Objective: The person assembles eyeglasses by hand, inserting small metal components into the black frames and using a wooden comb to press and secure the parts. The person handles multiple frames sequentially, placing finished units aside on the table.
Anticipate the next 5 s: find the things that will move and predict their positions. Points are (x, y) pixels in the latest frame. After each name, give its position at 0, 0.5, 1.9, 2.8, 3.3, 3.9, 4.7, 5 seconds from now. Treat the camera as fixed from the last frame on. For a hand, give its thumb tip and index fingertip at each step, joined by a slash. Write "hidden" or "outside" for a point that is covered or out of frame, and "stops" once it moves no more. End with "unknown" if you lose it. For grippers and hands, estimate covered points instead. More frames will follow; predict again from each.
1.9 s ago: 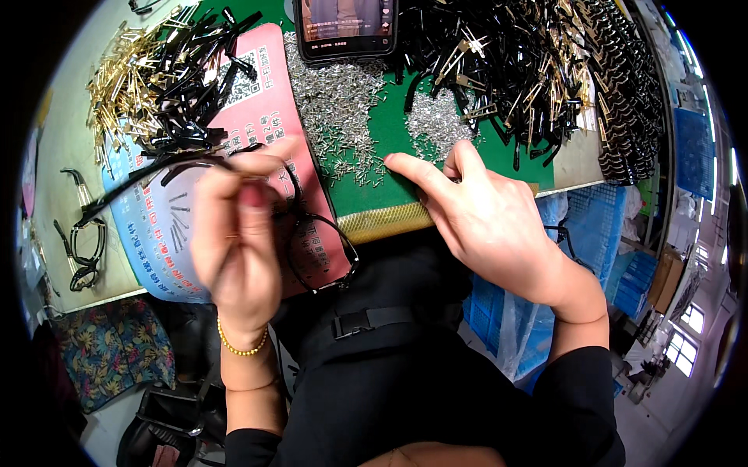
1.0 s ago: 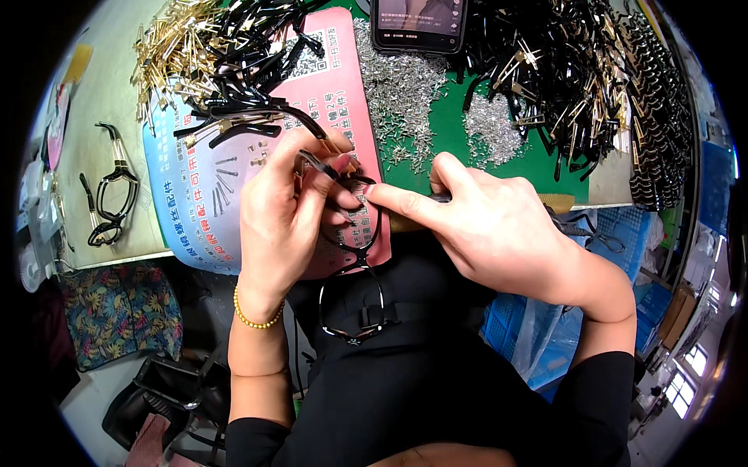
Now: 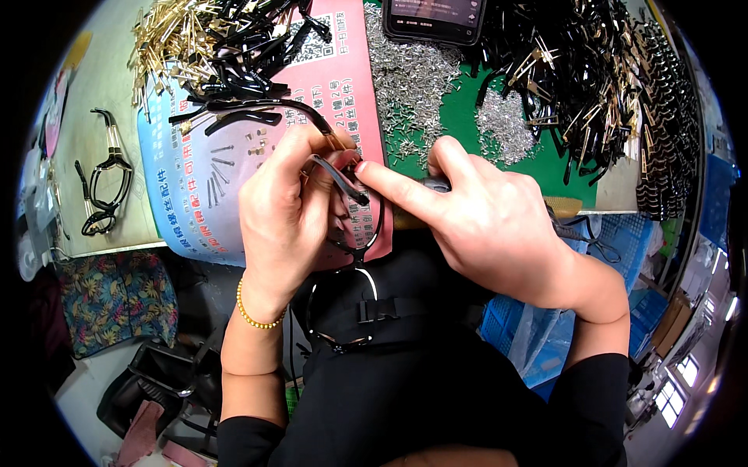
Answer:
black eyeglass frame: (358, 259) (360, 260) (329, 152) (326, 116) (324, 121) (328, 119) (327, 122) (246, 232)
corded electric screwdriver: (442, 186) (513, 181) hidden (525, 215) (529, 211) (527, 210) (517, 211) (574, 117)
black and gold temple arm: (334, 175) (352, 168) hidden (279, 272) (296, 316) (300, 295) (279, 275) (154, 380)
left hand: (329, 163)/(342, 142) (334, 165)/(352, 143) (298, 266)/(272, 274) (341, 230)/(318, 226) (333, 229)/(335, 224) (345, 239)/(327, 224) (335, 224)/(323, 214) (288, 288)/(273, 269)
right hand: (440, 205)/(372, 169) (417, 182)/(393, 138) (481, 199)/(446, 159) (437, 226)/(367, 193) (436, 232)/(365, 198) (429, 230)/(368, 197) (406, 223)/(393, 193) (563, 115)/(569, 100)

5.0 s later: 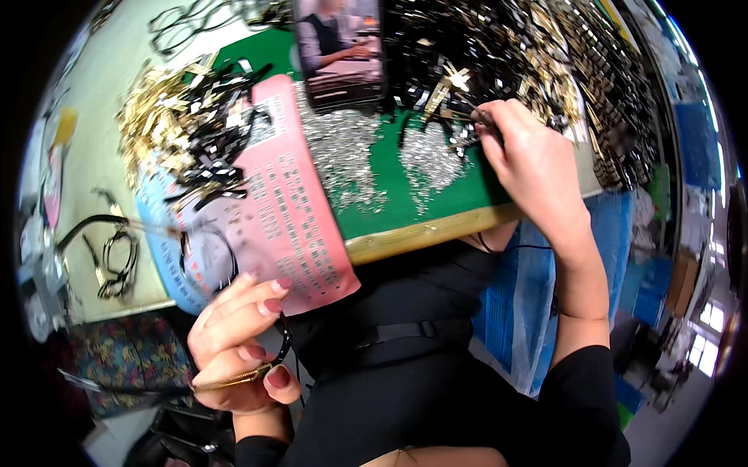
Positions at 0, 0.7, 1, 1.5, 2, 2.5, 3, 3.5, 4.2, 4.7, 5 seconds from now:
corded electric screwdriver: (497, 132) (539, 139) (523, 155) (452, 49) (448, 60) (507, 235) (480, 294) hidden hidden (463, 277) (465, 277)
black and gold temple arm: hidden hidden (172, 200) (202, 205) (213, 212) (415, 250) (416, 292) (384, 179) (370, 188) (382, 190) (386, 193)
left hand: (267, 320)/(254, 307) (112, 220)/(97, 220) (171, 207)/(160, 202) (188, 201)/(179, 204) (204, 236)/(208, 222) (366, 269)/(378, 241) (379, 302)/(413, 268) (373, 228)/(375, 200) (363, 240)/(369, 222) (374, 241)/(376, 221) (378, 240)/(377, 218)
right hand: (486, 134)/(489, 118) (516, 135)/(514, 125) (506, 152)/(504, 144) (451, 63)/(451, 50) (443, 66)/(448, 52) (463, 248)/(467, 233) (447, 300)/(451, 285) (466, 227)/(439, 201) (459, 227)/(428, 199) (425, 253)/(393, 214) (426, 252)/(396, 214)

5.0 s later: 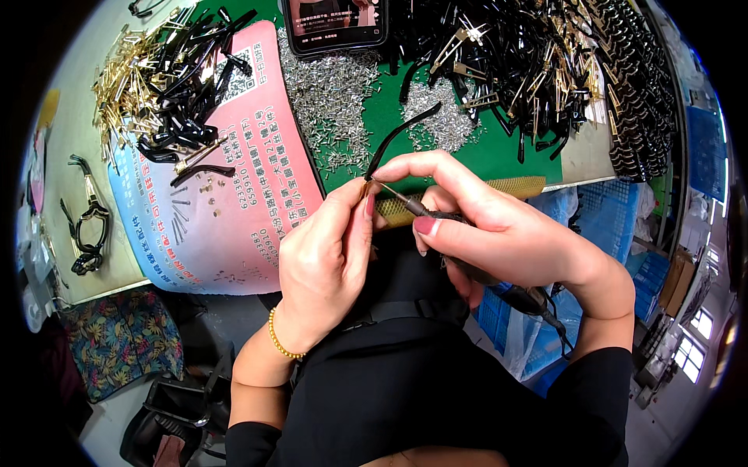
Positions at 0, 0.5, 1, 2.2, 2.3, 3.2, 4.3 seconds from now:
corded electric screwdriver: (472, 257) (387, 228) (341, 180) (482, 220) (490, 210) hidden hidden
black and gold temple arm: (380, 152) (235, 209) hidden hidden hidden (273, 220) (274, 216)
black and gold temple arm: (200, 169) (200, 169) (195, 161) (412, 262) (362, 236) (319, 147) (310, 152)
left hand: (369, 208)/(368, 182) (234, 213)/(208, 166) (200, 168)/(191, 160) (344, 276)/(374, 245) (336, 264)/(349, 242) (319, 213)/(328, 199) (317, 208)/(328, 185)
right hand: (427, 225)/(391, 177) (365, 240)/(342, 185) (337, 193)/(318, 165) (457, 237)/(449, 188) (468, 216)/(459, 168) (464, 207)/(426, 178) (463, 205)/(426, 176)

